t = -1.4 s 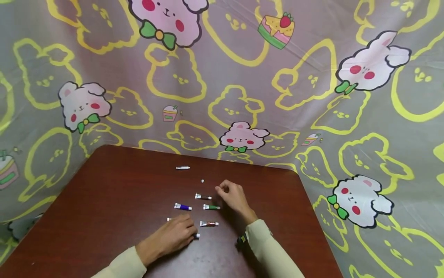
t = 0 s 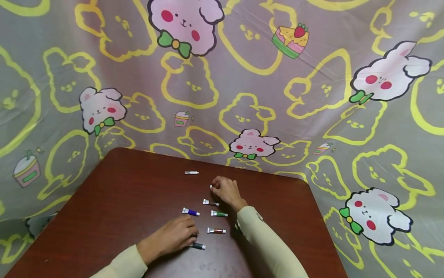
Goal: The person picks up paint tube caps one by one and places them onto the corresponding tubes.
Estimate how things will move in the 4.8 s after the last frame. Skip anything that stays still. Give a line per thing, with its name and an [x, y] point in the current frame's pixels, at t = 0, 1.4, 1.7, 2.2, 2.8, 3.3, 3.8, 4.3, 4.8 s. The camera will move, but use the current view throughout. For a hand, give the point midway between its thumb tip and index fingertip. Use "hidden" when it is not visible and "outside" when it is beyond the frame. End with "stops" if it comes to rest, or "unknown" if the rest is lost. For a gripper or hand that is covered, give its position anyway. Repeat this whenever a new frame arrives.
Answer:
small white tube cap: [211, 186] hidden hidden [224, 193] [228, 196] [232, 202] [234, 205] [238, 207] [238, 214]
white paint tube: [191, 172] [191, 172] [191, 172] [191, 172] [191, 172] [195, 172] [195, 172] [197, 174] [202, 186]
left hand: [195, 238] [189, 199] [187, 194] [187, 186] [188, 178] [190, 174] [193, 173] [193, 174] [199, 186]
right hand: [211, 187] [214, 190] [219, 192] [223, 194] [226, 197] [229, 203] [231, 206] [235, 209] [236, 216]

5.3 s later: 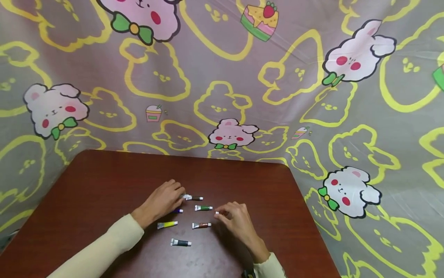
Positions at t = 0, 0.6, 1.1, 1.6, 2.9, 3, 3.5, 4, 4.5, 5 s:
small white tube cap: [217, 213] [208, 220] [204, 224] [201, 227] [200, 224] [200, 225] [201, 225] [202, 224] stops
white paint tube: [186, 197] [189, 213] [194, 224] [195, 227] [193, 225] [194, 225] [195, 225] [196, 225] [199, 226] [198, 228]
left hand: [182, 197] [186, 214] [191, 223] [191, 228] [191, 226] [191, 226] [192, 225] [192, 225] [195, 226] [197, 229]
right hand: [215, 215] [206, 223] [201, 227] [199, 230] [198, 226] [199, 227] [200, 225] [201, 227] [203, 227] [204, 227]

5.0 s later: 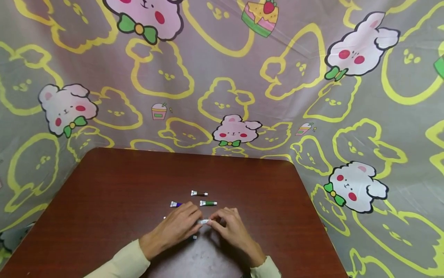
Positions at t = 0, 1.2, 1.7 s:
small white tube cap: [207, 222] [228, 235] [229, 237]
white paint tube: [203, 222] [223, 234] [224, 236]
left hand: [201, 223] [221, 236] [221, 237]
right hand: [208, 222] [231, 217] [240, 216]

